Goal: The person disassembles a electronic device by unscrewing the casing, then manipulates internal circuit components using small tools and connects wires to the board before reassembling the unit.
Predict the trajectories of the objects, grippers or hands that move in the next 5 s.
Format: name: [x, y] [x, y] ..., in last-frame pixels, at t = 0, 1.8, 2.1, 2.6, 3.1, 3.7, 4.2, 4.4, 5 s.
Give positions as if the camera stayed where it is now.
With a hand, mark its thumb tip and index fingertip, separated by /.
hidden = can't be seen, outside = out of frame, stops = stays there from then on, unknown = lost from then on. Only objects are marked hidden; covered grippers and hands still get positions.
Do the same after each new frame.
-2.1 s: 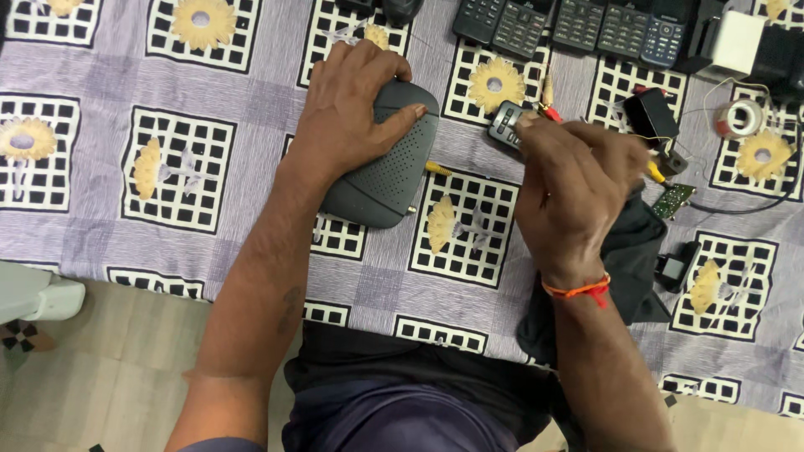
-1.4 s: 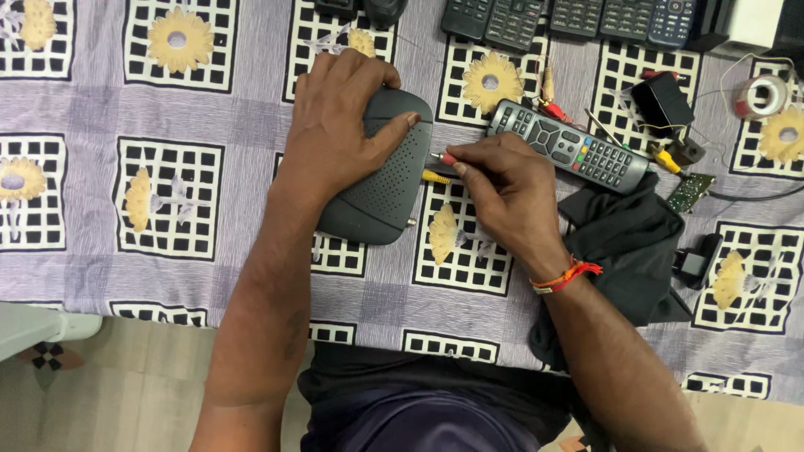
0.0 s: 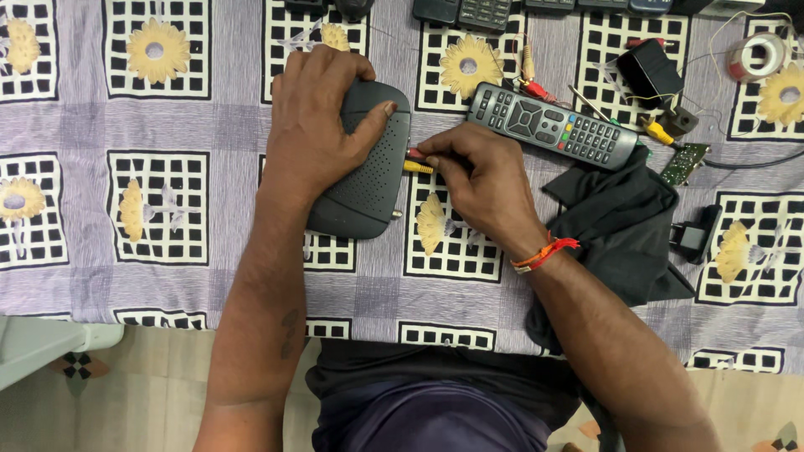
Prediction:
dark grey set-top box: [358, 161] [316, 249] [316, 249] [316, 249] [316, 249] [316, 249] [318, 164] [321, 169] [325, 168]
dark red RCA plug: [416, 153] [400, 168] stops
cream white RCA plug: [528, 63] hidden hidden hidden [576, 54] [415, 138] [404, 146] [406, 145] [405, 152]
left hand: [388, 109]/[366, 80] outside outside outside [361, 400]/[364, 383] [282, 194]/[287, 185] [302, 42]/[313, 50] [308, 58]/[317, 64] [312, 59]/[324, 65]
right hand: [430, 157]/[423, 150] [555, 71]/[541, 53] [561, 70]/[530, 41] [584, 47]/[546, 19] [576, 41]/[585, 36] [438, 137]/[419, 119] [431, 146]/[417, 132] [435, 147]/[420, 134] [425, 149]/[420, 140]

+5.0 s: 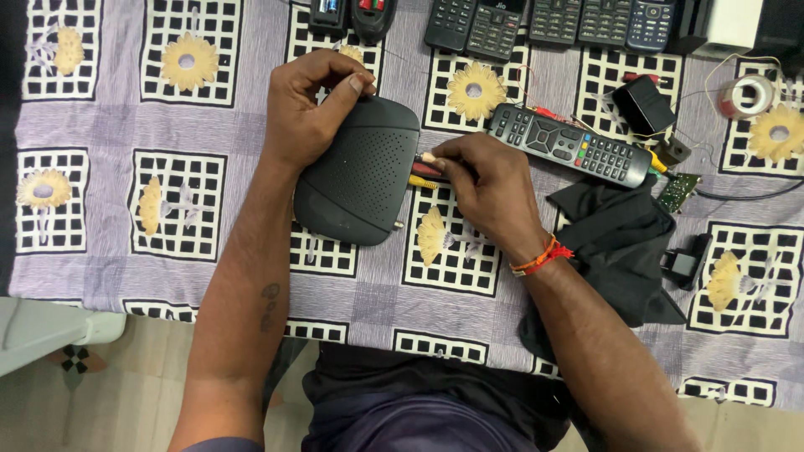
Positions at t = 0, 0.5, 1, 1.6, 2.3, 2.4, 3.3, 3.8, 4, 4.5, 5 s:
dark red RCA plug: [426, 169] [426, 169] [426, 169] [426, 169] [426, 169] [426, 169] [426, 169] [426, 169] [426, 169] [426, 169] [388, 158]
cream white RCA plug: [428, 158] [429, 158] [430, 157] [427, 156] [418, 179] [418, 179] [418, 179] [418, 179] [418, 179] [418, 179] [388, 150]
black remote with coloured buttons: [570, 146] [570, 146] [570, 146] [570, 146] [570, 146] [570, 146] [551, 205] [496, 208] stops
small black barrel plug: hidden hidden hidden hidden hidden hidden hidden [561, 177] [561, 177] [568, 153] [410, 218]
left hand: [357, 77]/[366, 83] [362, 79]/[368, 83] [393, 105]/[389, 98] [398, 102]/[391, 101] [369, 114]/[365, 107] [371, 159]/[363, 133] [357, 210]/[355, 174] [354, 206]/[353, 170] [356, 205]/[356, 170] [385, 250]/[369, 159] [367, 240]/[338, 155]
right hand: [445, 160]/[441, 153] [447, 161]/[438, 145] [452, 161]/[454, 155] [449, 159]/[447, 154] [459, 166]/[458, 151] [467, 164]/[464, 156] [581, 216]/[609, 173] [707, 166]/[706, 155] [655, 170]/[657, 157] [562, 160]/[562, 145] [423, 213]/[413, 209]

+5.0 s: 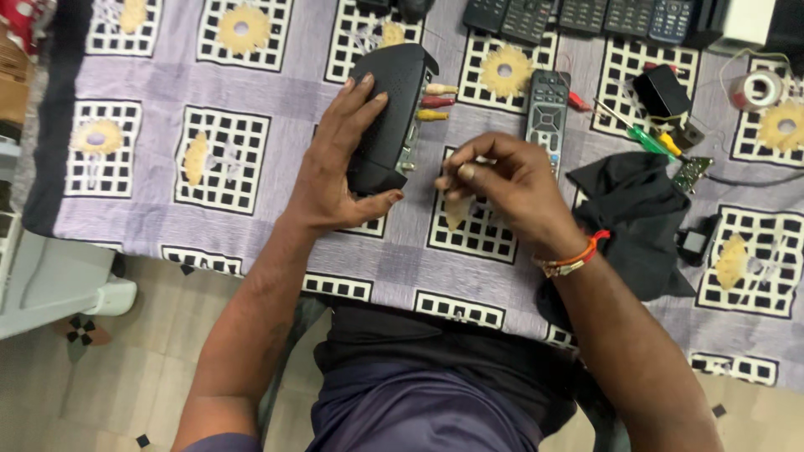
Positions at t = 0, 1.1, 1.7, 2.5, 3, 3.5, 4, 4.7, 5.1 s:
dark grey set-top box: [389, 119] [389, 120] [389, 120] [393, 142] [399, 154] [394, 153] [393, 148] [373, 114] [374, 107]
dark red RCA plug: [436, 102] [441, 108] [444, 109] [448, 134] [460, 158] [461, 152] [464, 145] [436, 118] [424, 113]
cream white RCA plug: [440, 89] [445, 96] [448, 96] [455, 122] [468, 148] [473, 141] [478, 134] [454, 112] [440, 108]
small black barrel plug: [450, 172] [440, 172] [427, 170] [475, 135] [474, 129] [480, 129] [472, 130] [466, 139] [461, 136]
left hand: [402, 194]/[382, 99] [399, 197]/[385, 102] [403, 195]/[389, 104] [386, 215]/[391, 121] [387, 231]/[399, 141] [388, 223]/[397, 138] [387, 227]/[391, 136] [317, 164]/[320, 96] [306, 154]/[317, 89]
right hand: [463, 167]/[454, 163] [452, 174]/[445, 166] [443, 171]/[445, 164] [488, 141]/[496, 134] [488, 137]/[489, 126] [494, 135]/[500, 123] [482, 133]/[485, 127] [476, 145]/[484, 133] [473, 138]/[476, 128]

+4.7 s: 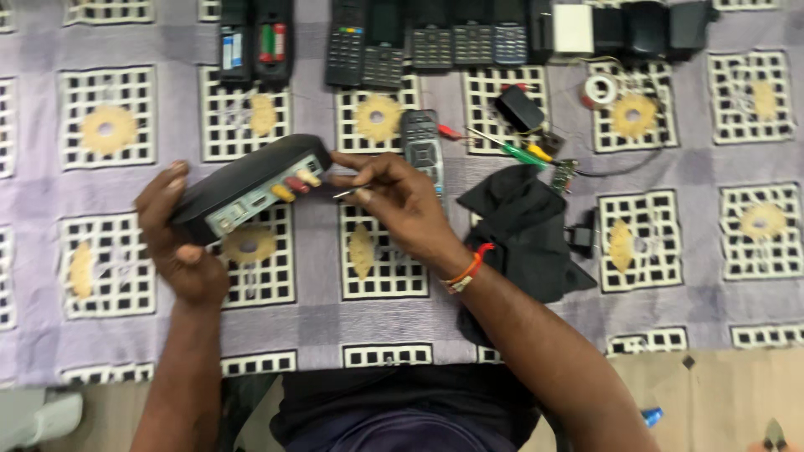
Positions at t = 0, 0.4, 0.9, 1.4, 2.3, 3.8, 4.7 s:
dark grey set-top box: [251, 188] [231, 188] [240, 181] [237, 180] [241, 185] [260, 195] [123, 214]
dark red RCA plug: [298, 185] [275, 185] [273, 186] [271, 190] [279, 194] [316, 227] [192, 216]
cream white RCA plug: [309, 177] [288, 178] [286, 179] [285, 182] [292, 187] [324, 218] [195, 205]
black remote with coloured buttons: [422, 148] [422, 148] [422, 148] [422, 148] [422, 148] [422, 148] [439, 159]
small black barrel plug: [345, 193] [340, 191] [340, 191] [337, 188] [344, 179] [476, 108] hidden
left hand: [187, 255]/[183, 186] [169, 249]/[175, 181] [170, 231]/[187, 177] [167, 228]/[184, 172] [187, 229]/[193, 177] [304, 237]/[232, 171] [198, 241]/[97, 216]
right hand: [357, 196]/[360, 184] [352, 191]/[352, 181] [354, 190]/[353, 181] [355, 189]/[354, 179] [362, 179]/[359, 169] [488, 99]/[494, 97] [440, 221]/[451, 210]

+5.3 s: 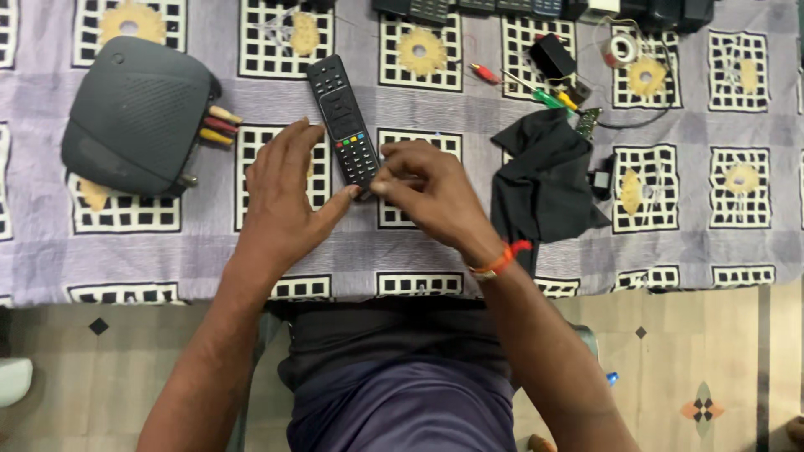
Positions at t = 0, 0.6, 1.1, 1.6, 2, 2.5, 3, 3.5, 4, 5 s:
black remote with coloured buttons: [344, 126] [345, 121] [337, 115] [335, 106] [331, 51] outside outside outside outside outside
black cloth: [546, 182] [530, 174] [436, 197] [450, 197] [444, 204] stops
left hand: [350, 195]/[317, 127] [356, 198]/[322, 133] [368, 203]/[331, 120] [369, 177]/[329, 109] [353, 131]/[325, 71] [361, 81]/[332, 20] [372, 55]/outside [363, 44]/[358, 2] [414, 45]/outside [501, 45]/outside
right hand: [381, 188]/[384, 178] [515, 210]/[524, 207] [472, 240]/[479, 229] [502, 201]/[509, 198] [491, 208]/[498, 202] [482, 150]/[493, 141] [403, 110]/[408, 101] [409, 117]/[405, 109] [407, 117]/[403, 111] [439, 85]/[439, 75]

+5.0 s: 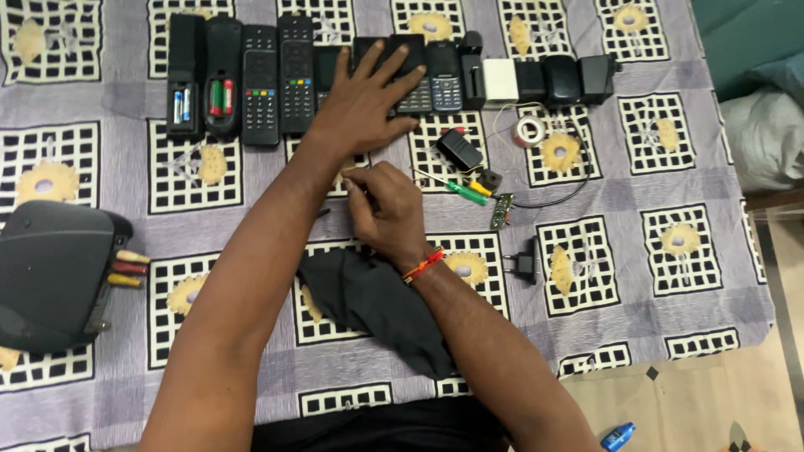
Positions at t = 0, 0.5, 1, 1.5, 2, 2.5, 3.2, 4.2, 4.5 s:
white charger casing: [500, 82] [500, 82] [500, 82] [490, 79] [481, 81] [293, 162] [237, 209] [245, 228] [255, 217]
black charger casing: [459, 149] [459, 149] [459, 149] [459, 149] [459, 149] [459, 149] [437, 117] [379, 200] [372, 202]
left hand: [417, 125]/[421, 66] [415, 124]/[418, 66] [445, 92]/[452, 55] [468, 103]/[492, 58] [463, 100]/[494, 37] [283, 188]/[266, 126] [249, 231]/[226, 182] [241, 230]/[239, 211] [265, 235]/[248, 207]
right hand: [351, 184]/[347, 176] [357, 172]/[355, 163] [353, 183]/[354, 179] [344, 179]/[362, 169] [353, 177]/[353, 173] [354, 169]/[355, 163] [450, 122]/[454, 112] [394, 163]/[397, 166] [375, 190]/[376, 186]

